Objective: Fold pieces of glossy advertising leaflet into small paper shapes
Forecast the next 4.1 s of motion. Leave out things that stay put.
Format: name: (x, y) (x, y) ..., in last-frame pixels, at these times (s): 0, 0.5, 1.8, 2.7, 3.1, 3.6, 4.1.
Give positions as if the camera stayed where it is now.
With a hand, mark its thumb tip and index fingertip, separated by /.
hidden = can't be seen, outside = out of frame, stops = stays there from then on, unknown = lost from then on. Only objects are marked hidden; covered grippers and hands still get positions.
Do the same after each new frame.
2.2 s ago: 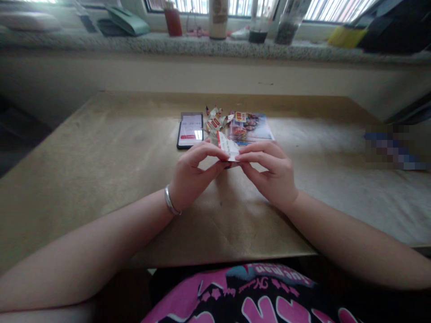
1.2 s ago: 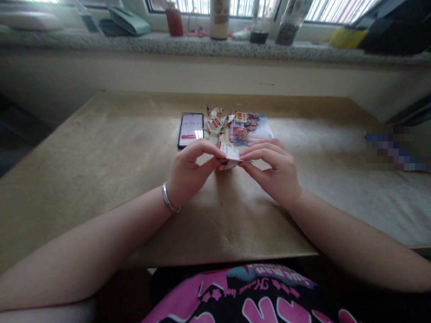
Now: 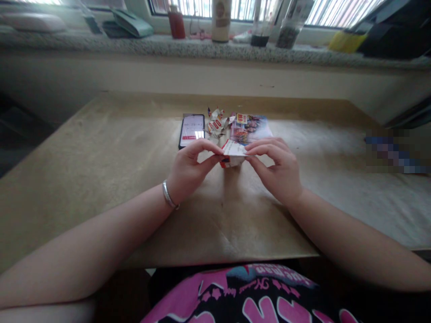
left hand: (223, 158)/(221, 155) (230, 162)/(226, 162) (232, 165)/(226, 169) (230, 164)/(224, 167) (228, 162)/(224, 166) (227, 162)/(224, 166) (230, 165)/(226, 164)
right hand: (248, 157)/(247, 159) (242, 162)/(240, 165) (237, 165)/(237, 168) (242, 163)/(244, 166) (244, 160)/(246, 164) (246, 162)/(245, 163) (248, 162)/(247, 166)

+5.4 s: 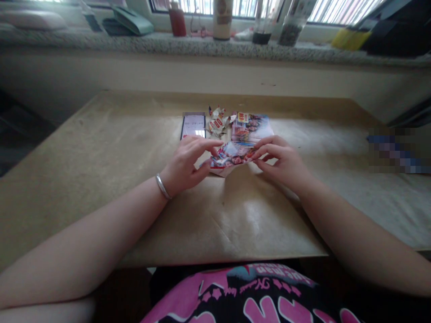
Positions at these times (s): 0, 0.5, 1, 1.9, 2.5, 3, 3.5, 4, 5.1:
partly folded glossy leaflet sheet: (230, 159) (234, 171) (233, 169) (233, 166) (233, 165) (233, 164) (232, 162) (232, 159) (226, 162)
left hand: (211, 162)/(225, 148) (228, 177)/(227, 177) (227, 174)/(224, 175) (228, 186)/(234, 184) (229, 185)/(236, 183) (228, 185)/(236, 183) (227, 186)/(235, 183) (229, 185)/(237, 182) (194, 139)/(194, 129)
right hand: (256, 161)/(253, 161) (252, 177)/(243, 175) (250, 175)/(242, 175) (249, 176)/(242, 177) (248, 161)/(246, 159) (251, 157)/(251, 161) (247, 159)/(252, 159) (248, 158)/(250, 152) (248, 159)/(248, 149)

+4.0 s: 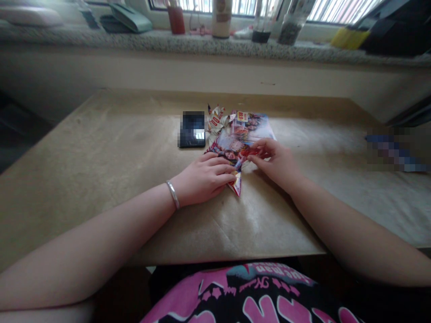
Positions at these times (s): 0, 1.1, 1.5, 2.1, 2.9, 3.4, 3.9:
left hand: (229, 184)/(236, 181) (194, 138)/(194, 128) (201, 140)/(204, 138) (232, 179)/(227, 177) (230, 184)/(232, 176) (231, 175)/(231, 166) (232, 187)/(238, 145)
right hand: (248, 157)/(250, 151) (248, 158)/(247, 148) (248, 158)/(246, 150) (250, 155)/(248, 152) (248, 160)/(247, 161) (245, 163)/(245, 157) (240, 166)/(240, 164)

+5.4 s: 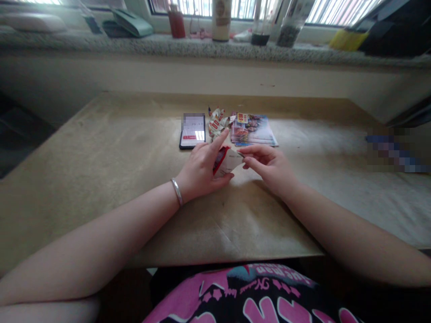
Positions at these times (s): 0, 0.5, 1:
left hand: (228, 174)/(231, 130) (232, 175)/(233, 138) (231, 172)/(232, 146)

